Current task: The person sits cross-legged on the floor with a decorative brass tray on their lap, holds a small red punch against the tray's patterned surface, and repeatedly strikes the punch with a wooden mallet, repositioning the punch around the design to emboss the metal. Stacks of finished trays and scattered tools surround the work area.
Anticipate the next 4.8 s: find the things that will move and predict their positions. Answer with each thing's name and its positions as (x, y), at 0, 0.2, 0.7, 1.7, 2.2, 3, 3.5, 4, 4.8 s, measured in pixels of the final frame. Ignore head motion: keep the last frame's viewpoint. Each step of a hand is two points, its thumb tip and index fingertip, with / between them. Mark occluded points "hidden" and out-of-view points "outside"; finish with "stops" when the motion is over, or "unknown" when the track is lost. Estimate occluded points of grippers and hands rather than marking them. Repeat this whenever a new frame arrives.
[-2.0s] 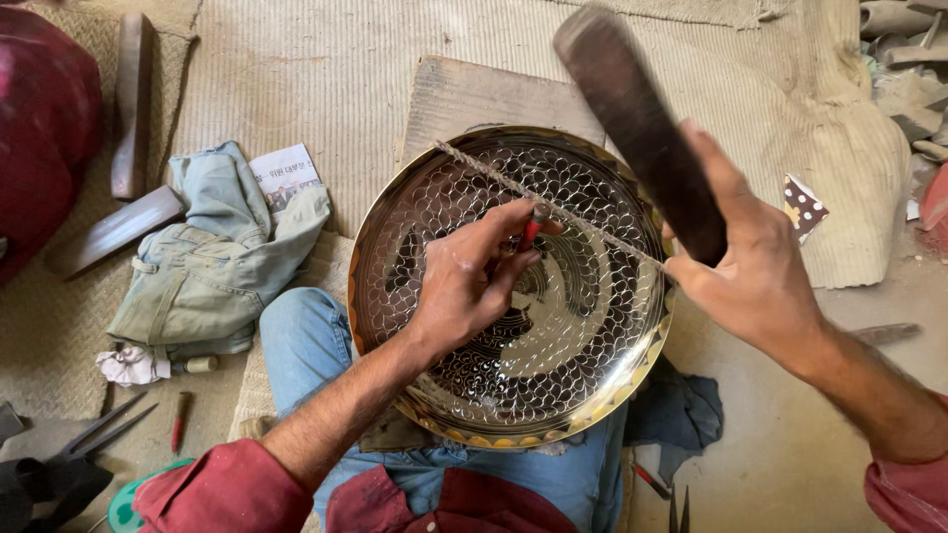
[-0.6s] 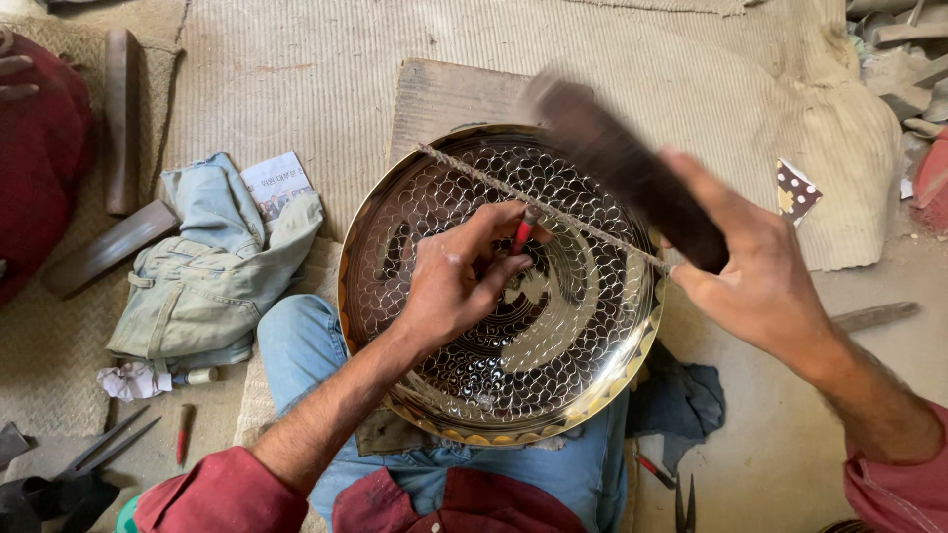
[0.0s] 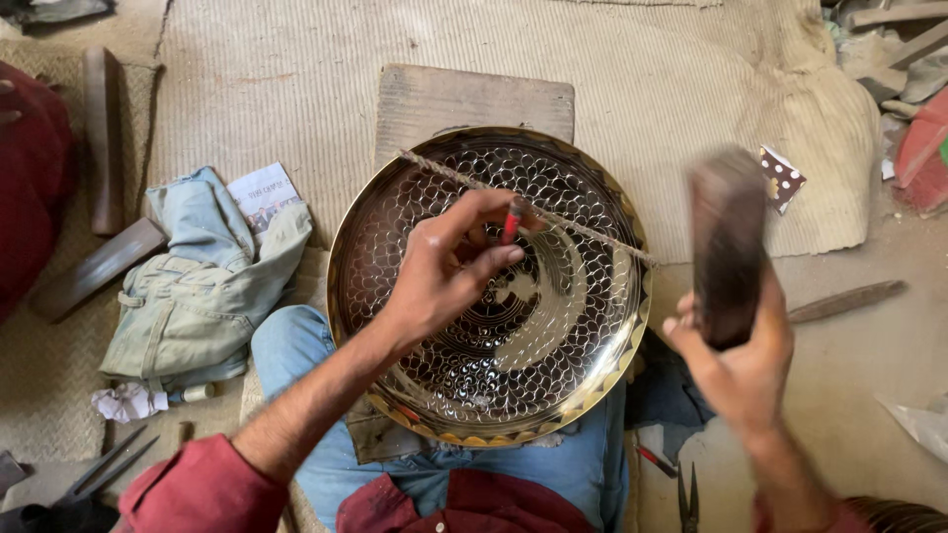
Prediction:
dark wooden mallet: (727, 255) (736, 378) (694, 452) (610, 411) (605, 401) (659, 431) (733, 483) (613, 394) (677, 417)
small red punch: (511, 227) (541, 242) (562, 323) (556, 343) (553, 341) stops
left hand: (519, 252)/(525, 201) (539, 271)/(561, 216) (546, 335)/(603, 326) (528, 347)/(593, 354) (532, 350)/(593, 354) (535, 342)/(596, 338) (533, 345)/(601, 338) (528, 344)/(589, 344) (528, 344)/(593, 340)
right hand: (671, 321)/(727, 257) (635, 381)/(686, 368) (605, 449)/(669, 428) (605, 445)/(646, 445) (600, 445)/(649, 427) (611, 440)/(676, 429) (622, 442)/(733, 466) (602, 437)/(661, 415) (604, 432)/(670, 405)

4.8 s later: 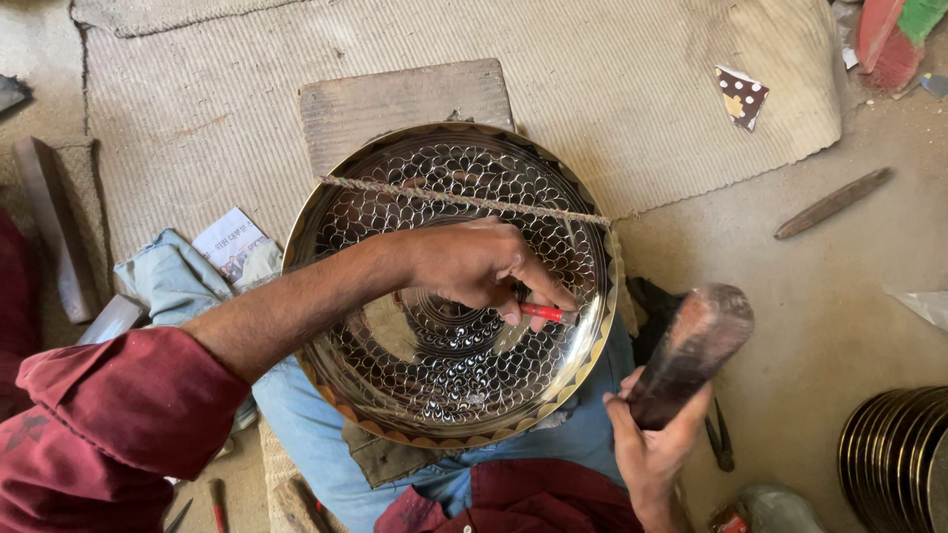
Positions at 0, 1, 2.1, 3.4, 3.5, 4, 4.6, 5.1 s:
dark wooden mallet: (686, 361) (692, 353) (619, 334) (681, 323) (632, 322) (612, 323) (715, 309) (701, 301)
small red punch: (542, 311) (539, 308) (543, 301) (543, 294) stops
left hand: (518, 327)/(581, 308) (517, 324)/(576, 305) (527, 320)/(578, 298) (527, 311)/(579, 287) (524, 313)/(575, 288) (519, 315)/(570, 284) (516, 311)/(566, 283) (522, 308)/(573, 275)
right hand: (618, 392)/(676, 351) (618, 386)/(694, 341) (622, 381)/(676, 333) (610, 376)/(679, 310) (622, 367)/(668, 313) (615, 373)/(663, 308) (624, 360)/(678, 312) (629, 356)/(665, 302)

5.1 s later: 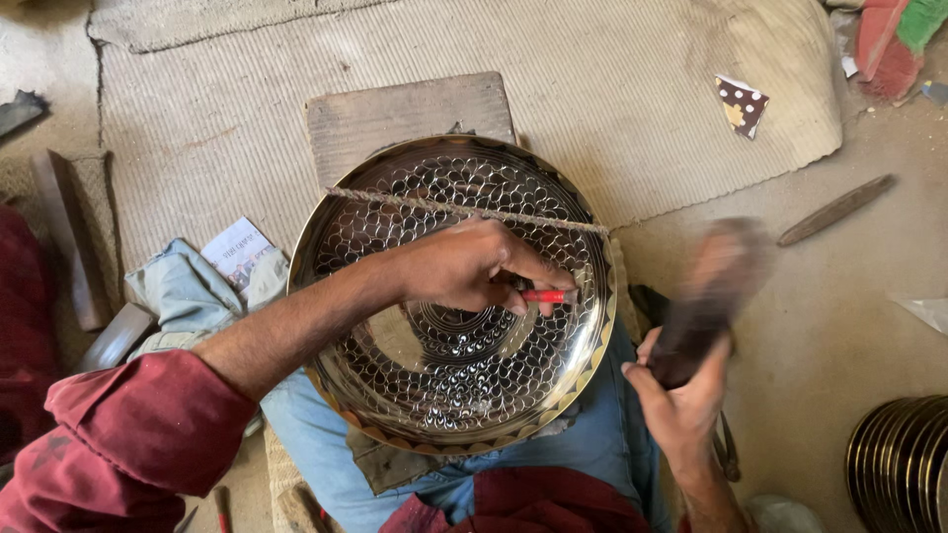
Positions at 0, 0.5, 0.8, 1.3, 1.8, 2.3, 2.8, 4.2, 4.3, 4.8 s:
dark wooden mallet: (704, 308) (611, 317) (619, 309) (644, 312) (678, 295) (714, 282) (692, 275) (623, 266) (655, 252) (668, 241)
small red punch: (545, 296) (543, 298) (543, 291) (543, 288) (542, 291) (543, 286) (540, 280) (537, 269) stops
left hand: (525, 315)/(575, 283) (518, 317)/(557, 295) (523, 312)/(568, 283) (529, 306)/(576, 277) (524, 312)/(575, 279) (528, 302)/(575, 271) (526, 298)/(569, 261) (526, 285)/(564, 253) (525, 291)/(562, 254) (522, 286)/(558, 245)
right hand: (631, 363)/(667, 309) (624, 364)/(667, 306) (635, 356)/(681, 300) (625, 358)/(665, 304) (625, 354)/(671, 294) (635, 342)/(679, 288) (637, 339)/(672, 280) (638, 323)/(655, 257) (636, 320)/(667, 250) (634, 318)/(660, 247)

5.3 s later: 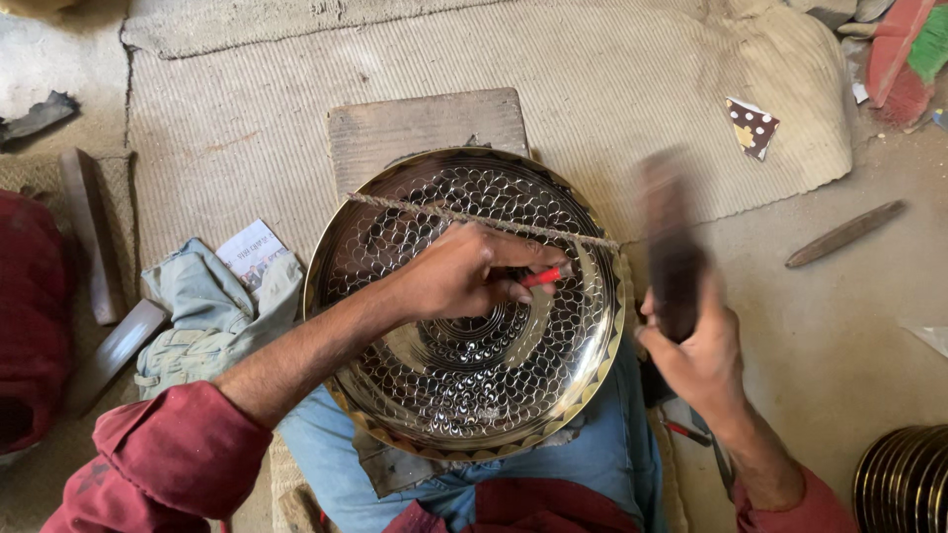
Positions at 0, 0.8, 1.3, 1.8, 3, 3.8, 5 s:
dark wooden mallet: (674, 249) (647, 252) (678, 228) (641, 241) (611, 230) (652, 190) (595, 219)
small red punch: (542, 277) (539, 266) (537, 268) (535, 263) (531, 253) (529, 252) (523, 253)
left hand: (526, 291)/(563, 263) (528, 289)/(560, 248) (520, 290)/(556, 242) (527, 287)/(555, 239) (527, 283)/(548, 228) (527, 277)/(547, 226) (521, 275)/(538, 233)
right hand: (644, 326)/(663, 259) (639, 318)/(661, 241) (643, 315)/(660, 247) (648, 302)/(657, 221) (643, 294)/(658, 200) (648, 277)/(643, 196) (642, 260)/(638, 185)

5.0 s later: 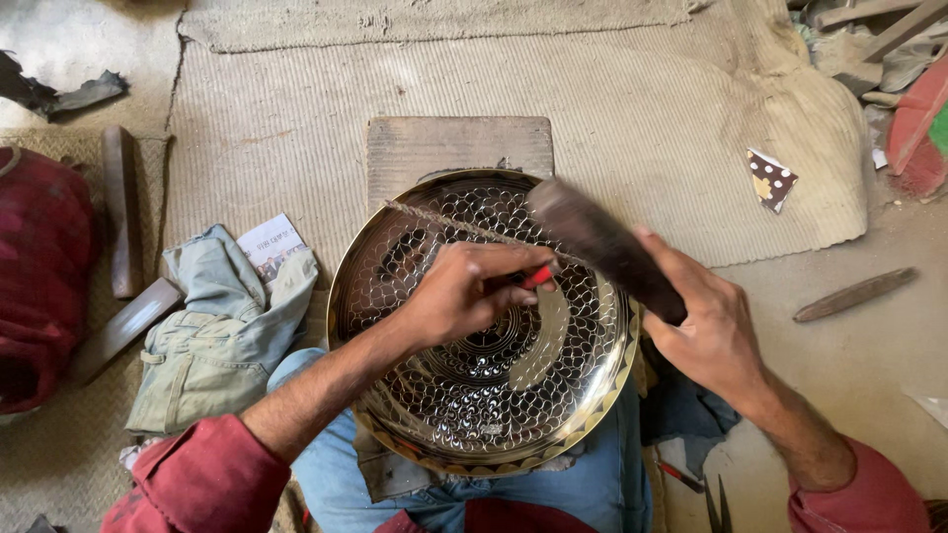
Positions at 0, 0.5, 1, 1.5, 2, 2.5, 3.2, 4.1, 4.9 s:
dark wooden mallet: (612, 252) (673, 211) (701, 190) (677, 303) (801, 219) (637, 208) (632, 195) (607, 206) (637, 162)
small red punch: (538, 277) (507, 247) (514, 244) (533, 261) (535, 262) (534, 262) (528, 259) (522, 254) (518, 251)
left hand: (534, 297)/(555, 259) (514, 270)/(517, 224) (520, 272)/(521, 221) (535, 287)/(542, 232) (530, 289)/(545, 235) (528, 290)/(543, 234) (525, 282)/(534, 227) (522, 278)/(530, 227) (518, 274)/(525, 223)
right hand: (653, 297)/(658, 224) (628, 287)/(674, 203) (633, 259)/(685, 212) (632, 365)/(662, 323) (702, 295)/(784, 221) (656, 294)/(662, 198) (652, 277)/(651, 174) (653, 269)/(646, 167) (657, 257)/(643, 154)

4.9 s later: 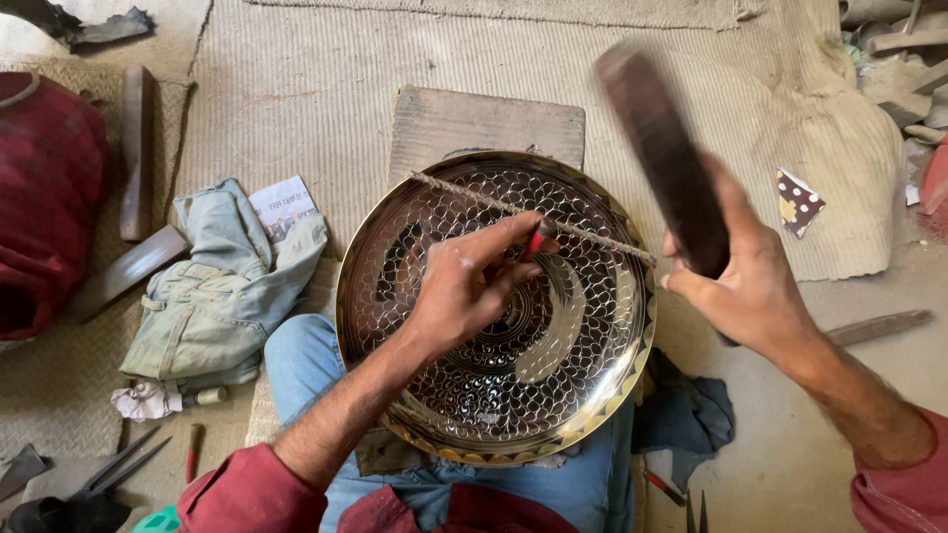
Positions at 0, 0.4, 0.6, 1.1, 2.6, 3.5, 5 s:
dark wooden mallet: (670, 166) (637, 191) (633, 195) (650, 155) (639, 139) (628, 139) (589, 135)
small red punch: (535, 243) (531, 239) (530, 239) (525, 238) (519, 236) (517, 237) (499, 238)
left hand: (531, 266)/(546, 215) (530, 261)/(539, 213) (529, 261)/(540, 216) (523, 261)/(534, 214) (522, 255)/(527, 208) (520, 257)/(522, 205) (502, 253)/(498, 213)
right hand: (675, 267)/(678, 158) (670, 271)/(663, 172) (682, 264)/(666, 165) (671, 264)/(657, 156) (680, 242)/(653, 129) (680, 234)/(638, 133) (671, 206)/(599, 124)

